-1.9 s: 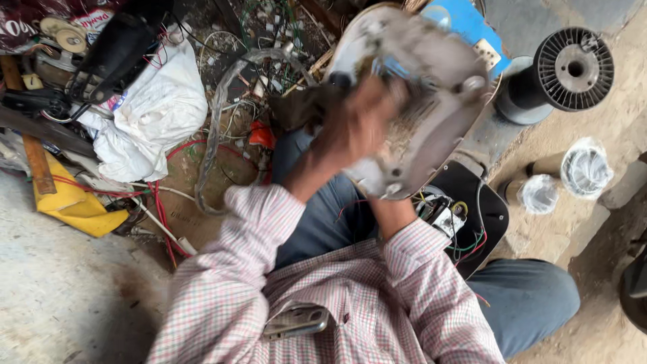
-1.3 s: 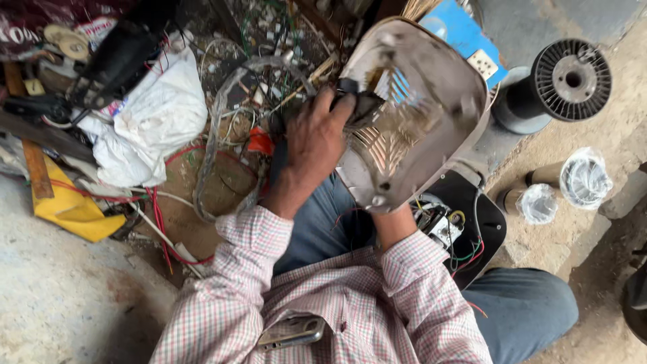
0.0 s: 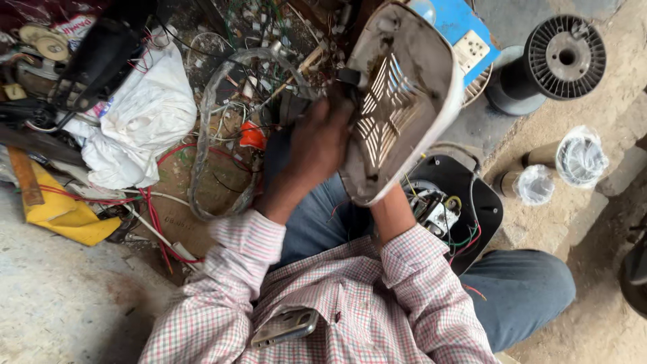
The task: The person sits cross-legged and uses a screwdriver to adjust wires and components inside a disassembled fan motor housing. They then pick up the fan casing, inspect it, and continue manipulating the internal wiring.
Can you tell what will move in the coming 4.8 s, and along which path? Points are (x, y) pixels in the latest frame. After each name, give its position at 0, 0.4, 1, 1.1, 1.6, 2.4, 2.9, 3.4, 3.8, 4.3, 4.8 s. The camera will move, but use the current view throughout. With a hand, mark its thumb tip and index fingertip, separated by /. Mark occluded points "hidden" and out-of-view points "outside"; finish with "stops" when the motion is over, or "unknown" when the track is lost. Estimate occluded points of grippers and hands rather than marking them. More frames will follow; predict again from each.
white vented plastic cover: (401, 103) (353, 73) (372, 94) (409, 104) (540, 183) (471, 224) (466, 226) (471, 227) (482, 271) (537, 257) (553, 245)
brown cloth rag: (308, 109) (217, 71) (282, 78) (252, 43) hidden hidden hidden hidden (219, 131) stops
left hand: (347, 132)/(348, 108) (243, 91)/(244, 70) (329, 39)/(343, 9) (338, 39)/outside (475, 210)/(483, 140) (460, 209)/(464, 173) (459, 219)/(468, 184) (466, 212)/(473, 179) (512, 216)/(515, 204) (490, 253)/(504, 193) (525, 213)/(526, 160)
right hand: (359, 128)/(354, 112) (421, 76)/(421, 73) (385, 98)/(434, 66) (430, 111)/(491, 84) (615, 250)/(624, 238) (506, 279)/(512, 254) (496, 276)/(505, 248) (504, 278)/(521, 251) (539, 322)/(546, 291) (574, 331)/(559, 302) (601, 331)/(594, 287)

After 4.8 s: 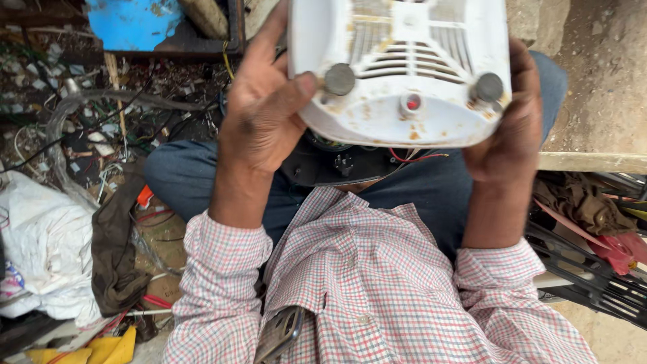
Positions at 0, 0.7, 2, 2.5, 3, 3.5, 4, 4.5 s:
white vented plastic cover: (399, 61) (521, 116) hidden hidden (448, 147) (436, 144) stops
left hand: (312, 89)/(294, 7) (244, 187)/(240, 178) (335, 160)/(345, 149) (342, 178)/(349, 168) (347, 184)/(352, 171) (359, 190)/(360, 171) stops
right hand: (515, 91)/(494, 37) (559, 118)/(535, 97) unknown

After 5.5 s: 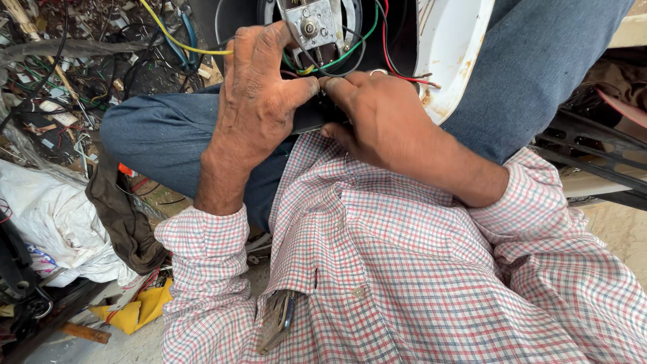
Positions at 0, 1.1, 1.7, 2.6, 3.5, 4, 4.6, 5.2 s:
black motor housing with wires: (313, 38) (310, 44) (311, 43) (312, 43) (310, 58) (302, 48) stops
left hand: (301, 87)/(309, 90) (300, 83)/(300, 94) (303, 83)/(300, 88) (303, 88)/(305, 89) (301, 98)/(296, 109) (241, 111)/(245, 97) (203, 137)/(174, 100) (237, 131)/(206, 88)
right hand: (326, 133)/(326, 82) (324, 94)/(319, 86) (323, 91)/(328, 86) (329, 96)/(322, 84) (347, 86)/(341, 70) (349, 80)/(345, 64) (334, 114)/(329, 93) (297, 172)/(292, 164)

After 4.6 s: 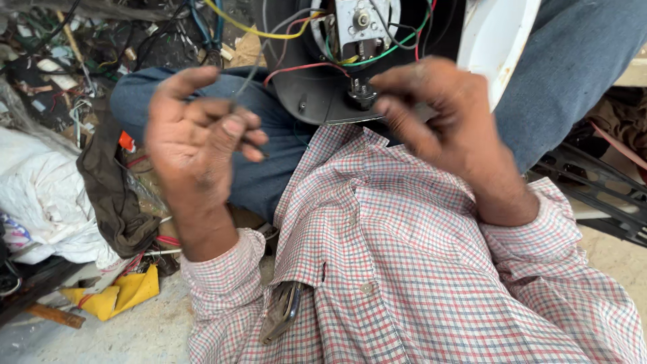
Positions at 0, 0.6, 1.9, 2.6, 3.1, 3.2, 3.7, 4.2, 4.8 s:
black motor housing with wires: (361, 35) (361, 35) (361, 35) (339, 42) (333, 32) (335, 29) (338, 27) stops
left hand: (240, 118)/(215, 79) (278, 115)/(249, 70) (369, 82)/(319, 15) (293, 110)/(254, 96) (293, 114)/(257, 97) (294, 114)/(257, 97) (297, 114)/(258, 99) stops
right hand: (374, 107)/(373, 86) (329, 163)/(322, 155) (372, 94)/(378, 84) (360, 78)/(369, 73) (352, 73)/(366, 73) (354, 74)/(366, 74) (355, 70)/(368, 74) (357, 66)/(367, 69) (358, 79)/(365, 75)

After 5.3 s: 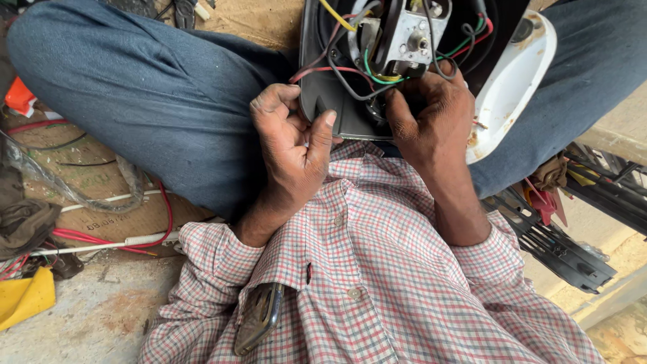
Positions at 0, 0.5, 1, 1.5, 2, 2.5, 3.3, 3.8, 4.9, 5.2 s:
black motor housing with wires: (410, 49) (408, 50) (409, 53) (407, 55) (407, 56) (406, 56) (409, 56) (414, 44) (429, 51) (428, 55)
left hand: (330, 120)/(295, 90) (350, 111)/(355, 95) (354, 99)/(360, 99) (356, 93)/(363, 91) (370, 92)/(372, 92) (367, 86)/(365, 94) (361, 93)/(363, 97) (364, 87)/(363, 95) (344, 76)/(348, 73) (352, 71)/(358, 64)
right hand: (392, 96)/(397, 97) (419, 100)/(420, 84) (410, 102)/(407, 90) (404, 106)/(406, 89) (399, 102)/(405, 90) (398, 94)/(406, 89) (403, 96)/(447, 42) (401, 91)/(452, 20) (397, 108)/(404, 83) (390, 104)/(401, 80)

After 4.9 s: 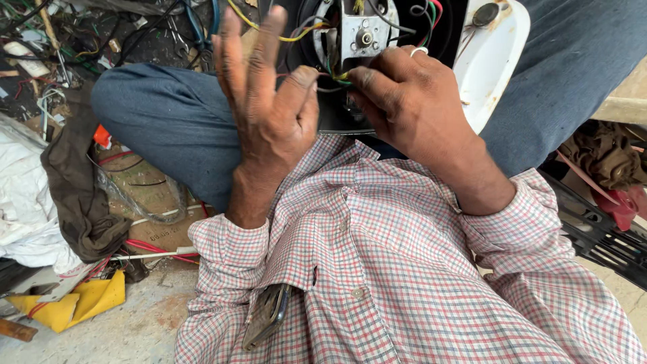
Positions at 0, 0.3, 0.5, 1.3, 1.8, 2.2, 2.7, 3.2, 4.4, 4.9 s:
black motor housing with wires: (362, 42) (365, 46) (361, 43) (362, 37) (365, 33) (365, 33) (366, 31) (366, 30) (377, 36) (377, 36)
left hand: (310, 79)/(311, 75) (318, 74)/(322, 67) (318, 85)/(307, 91) (319, 100)/(308, 92) (330, 94)/(325, 88) (332, 88)/(325, 93) (309, 91)/(307, 89) (337, 74)/(321, 99) (343, 100)/(344, 81) (309, 122)/(300, 101)
right hand: (355, 98)/(353, 74) (351, 96)/(352, 73) (367, 97)/(366, 70) (383, 98)/(374, 70) (383, 97)/(374, 73) (382, 98)/(374, 73) (382, 95)/(373, 70) (385, 94)/(376, 78) (499, 59)/(506, 58) (464, 43)/(473, 46)

